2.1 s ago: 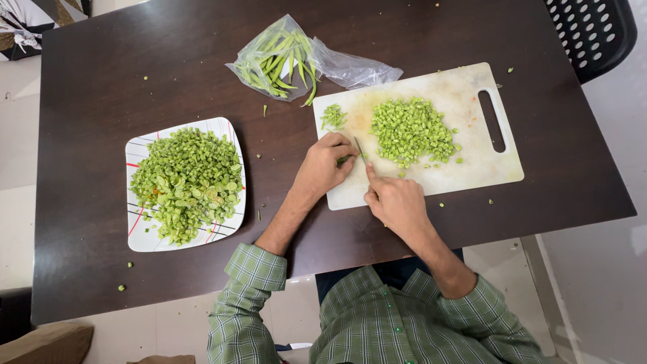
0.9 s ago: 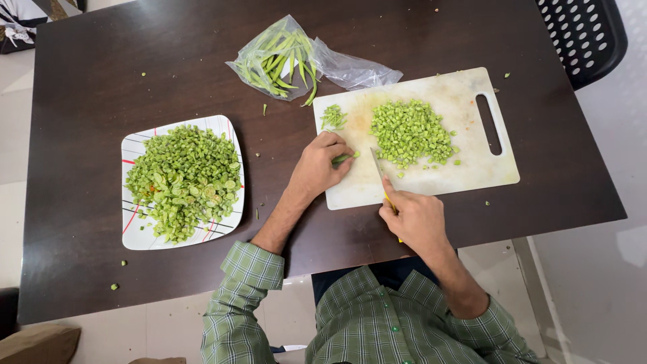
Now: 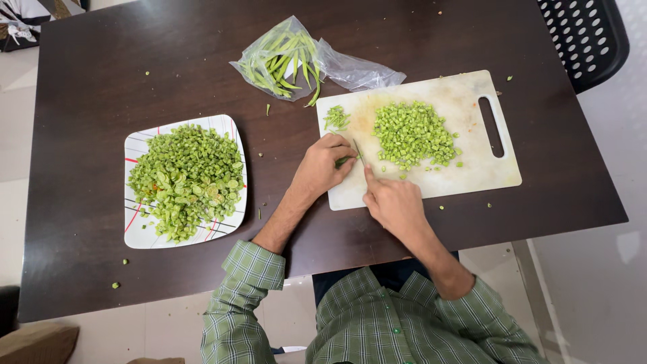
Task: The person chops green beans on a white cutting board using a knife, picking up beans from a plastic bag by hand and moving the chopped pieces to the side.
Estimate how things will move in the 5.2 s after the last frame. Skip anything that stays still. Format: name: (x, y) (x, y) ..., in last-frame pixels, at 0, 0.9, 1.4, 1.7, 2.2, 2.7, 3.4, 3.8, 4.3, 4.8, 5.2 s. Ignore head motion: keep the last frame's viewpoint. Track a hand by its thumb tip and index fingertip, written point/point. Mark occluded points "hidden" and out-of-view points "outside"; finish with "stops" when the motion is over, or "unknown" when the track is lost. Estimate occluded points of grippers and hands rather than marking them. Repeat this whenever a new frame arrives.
yellow-handled knife: (368, 172) (378, 166) (379, 190) (371, 176) (376, 186) (378, 189) (374, 168) (374, 187) (377, 162) (374, 188) (375, 183)
right hand: (368, 192)/(365, 169) (380, 179)/(375, 161) (379, 204)/(375, 180) (370, 192)/(367, 169) (375, 200)/(371, 178) (378, 205)/(374, 183) (373, 184)/(369, 163) (375, 203)/(371, 181) (375, 176)/(373, 156) (375, 204)/(369, 180) (377, 199)/(370, 176)

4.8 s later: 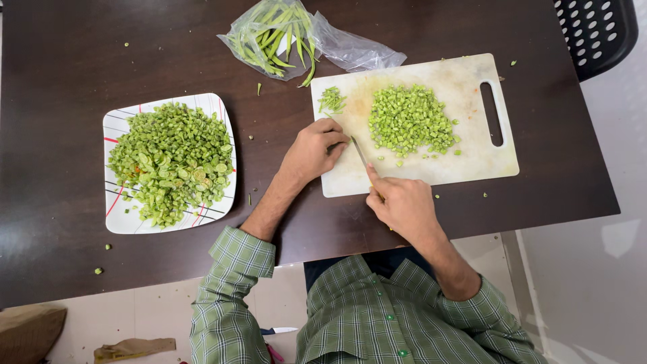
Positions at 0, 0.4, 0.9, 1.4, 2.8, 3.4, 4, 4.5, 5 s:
yellow-handled knife: (371, 175) (372, 170) (364, 154) (373, 175) (365, 161) (383, 165) (370, 173) (367, 158) (370, 173)
right hand: (371, 192)/(366, 167) (374, 187)/(367, 162) (365, 170)/(361, 146) (373, 184)/(368, 160) (366, 179)/(362, 154) (383, 175)/(378, 151) (372, 186)/(364, 160) (368, 174)/(363, 148) (371, 188)/(365, 163)

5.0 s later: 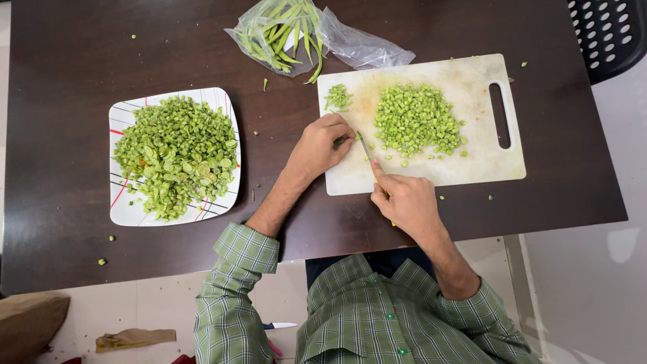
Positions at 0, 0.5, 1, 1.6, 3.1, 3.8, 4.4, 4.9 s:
yellow-handled knife: (375, 172) (372, 168) (390, 169) (394, 162) (380, 170) (382, 178) (373, 169) (375, 173)
left hand: (350, 142)/(351, 135) (349, 143)/(351, 135) (353, 137)/(352, 131) (365, 147)/(367, 141) (351, 136)/(349, 130) stops
right hand: (376, 187)/(370, 162) (371, 182)/(367, 158) (389, 182)/(391, 159) (392, 177)/(397, 151) (386, 196)/(383, 166) (387, 208)/(385, 178) (374, 195)/(372, 164) (379, 199)/(377, 168)

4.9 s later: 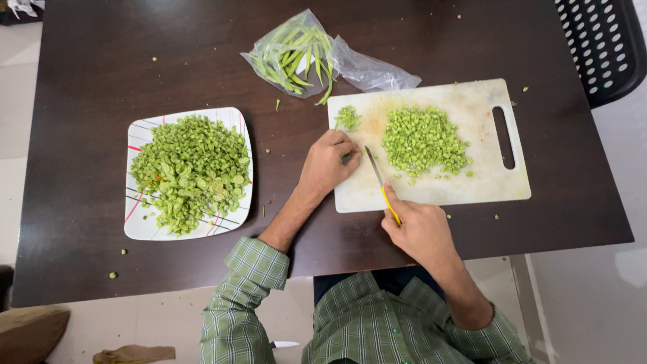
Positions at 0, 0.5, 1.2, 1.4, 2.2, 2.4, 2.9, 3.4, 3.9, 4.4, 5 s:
yellow-handled knife: (383, 189) (379, 190) (379, 189) (380, 200) (377, 192) (376, 189) (377, 185) (373, 188) (376, 204) (380, 188) (374, 191)
right hand: (387, 214)/(385, 184) (382, 217)/(381, 187) (379, 217)/(378, 185) (380, 225)/(379, 197) (378, 214)/(376, 187) (378, 212)/(377, 183) (379, 210)/(378, 182) (375, 211)/(374, 183) (378, 226)/(378, 200) (382, 211)/(382, 185) (376, 214)/(376, 185)

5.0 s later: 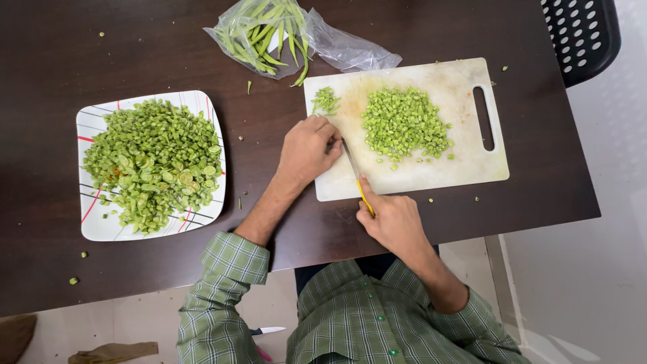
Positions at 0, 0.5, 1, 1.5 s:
yellow-handled knife: (359, 181) (378, 172) (388, 164) (381, 157)
left hand: (337, 142)/(334, 139) (328, 137)/(324, 132) (321, 108)/(318, 94) (320, 117)/(319, 105)
right hand: (361, 205)/(361, 175) (380, 193)/(379, 168) (393, 189)/(396, 164) (387, 176)/(383, 154)

